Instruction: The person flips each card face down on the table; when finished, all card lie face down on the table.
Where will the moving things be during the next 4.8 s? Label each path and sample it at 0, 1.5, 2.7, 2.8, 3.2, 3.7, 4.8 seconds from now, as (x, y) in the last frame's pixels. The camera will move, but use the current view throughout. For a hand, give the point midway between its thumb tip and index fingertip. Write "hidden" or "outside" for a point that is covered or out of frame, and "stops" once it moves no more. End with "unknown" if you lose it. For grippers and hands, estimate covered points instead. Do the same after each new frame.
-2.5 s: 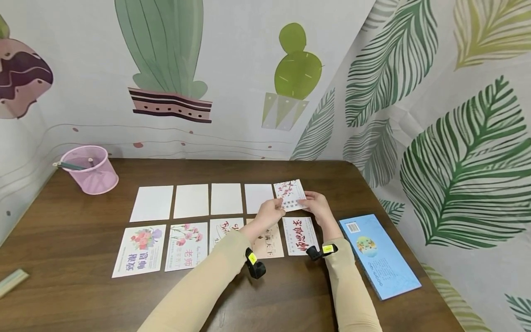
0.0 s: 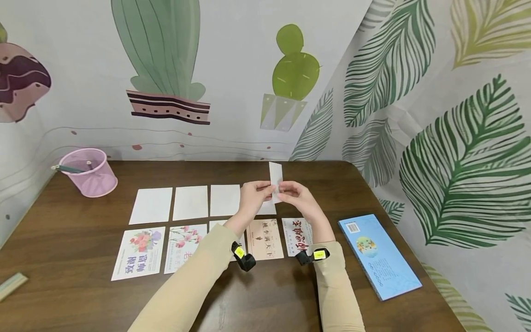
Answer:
white card with red plum blossoms: (276, 182) (287, 193) (290, 198) stops
left hand: (275, 184) (274, 196) (282, 205) (282, 205) (282, 205) (276, 206) (147, 208)
right hand: (280, 190) (301, 194) (306, 198) (306, 198) (306, 198) (304, 196) (207, 214)

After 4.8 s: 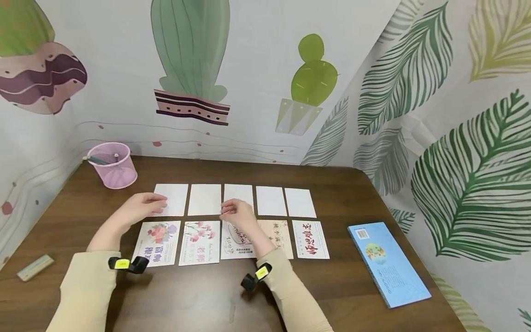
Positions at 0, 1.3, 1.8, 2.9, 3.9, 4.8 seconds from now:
card with bouquet and purple lettering: (157, 243) (157, 243) (155, 244) (155, 241) (171, 219) (170, 212)
left hand: (166, 202) (145, 226) (147, 233) (148, 231) (150, 204) (172, 206)
right hand: (222, 211) (175, 229) (173, 234) (175, 224) (180, 219) (166, 216)

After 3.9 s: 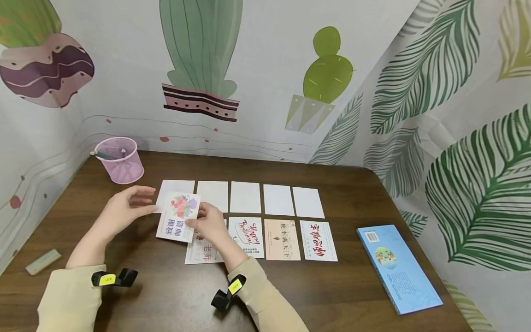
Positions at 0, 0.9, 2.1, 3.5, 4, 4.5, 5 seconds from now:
card with bouquet and purple lettering: (178, 217) (178, 210) (165, 223) (163, 239) stops
left hand: (157, 201) (180, 204) (157, 215) (150, 228) (150, 229) (175, 217) (201, 224)
right hand: (187, 218) (174, 214) (185, 216) (185, 230) (187, 227) (203, 216) (225, 217)

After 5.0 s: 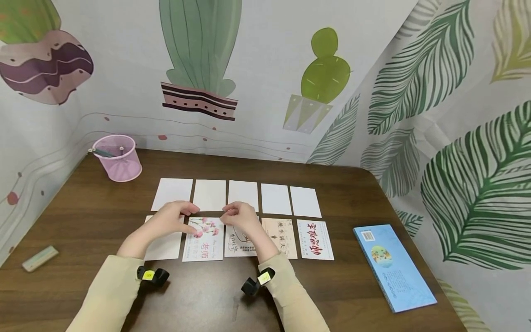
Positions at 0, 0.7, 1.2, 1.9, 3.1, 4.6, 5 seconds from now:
card with pink carnations: (203, 239) (203, 239) (204, 237) (203, 229) (216, 199) (206, 219) (204, 229)
left hand: (199, 222) (204, 230) (205, 228) (203, 220) (217, 204) (197, 217) (189, 220)
right hand: (222, 215) (222, 215) (221, 216) (209, 229) (214, 206) (223, 209) (220, 218)

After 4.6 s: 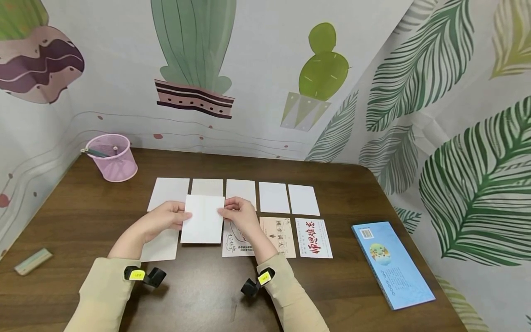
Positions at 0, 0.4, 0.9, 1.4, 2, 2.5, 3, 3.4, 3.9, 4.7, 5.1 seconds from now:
card with pink carnations: (202, 219) (201, 229) (201, 234) (200, 234) (204, 239) stops
card with red Happy Teachers script: (236, 240) (236, 240) (236, 240) (236, 240) (236, 240) (236, 240) (236, 240) (243, 235) (243, 235) (241, 225) (242, 218)
left hand: (194, 217) (186, 220) (187, 226) (187, 226) (190, 218) (214, 217) (234, 220) (235, 225) (238, 226) (233, 213) (230, 208)
right hand: (220, 209) (218, 218) (218, 224) (219, 224) (220, 222) (241, 212) (255, 217) (256, 219) (254, 217) (247, 224) (249, 218)

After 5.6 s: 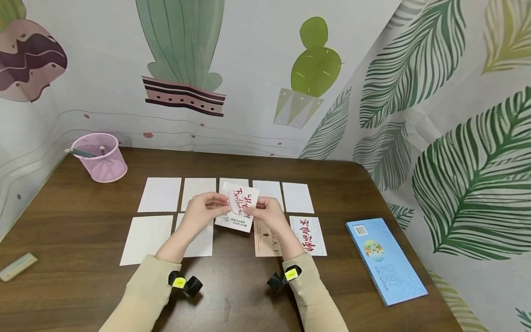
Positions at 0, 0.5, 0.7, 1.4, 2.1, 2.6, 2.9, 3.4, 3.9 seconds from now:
card with red Happy Teachers script: (237, 207) (238, 203) (235, 200) (234, 203) (236, 222) (235, 227) (235, 230) stops
left hand: (229, 204) (238, 203) (238, 201) (228, 203) (228, 221) (222, 220) stops
right hand: (245, 207) (240, 206) (237, 207) (242, 205) (252, 207) (251, 212) (250, 215) stops

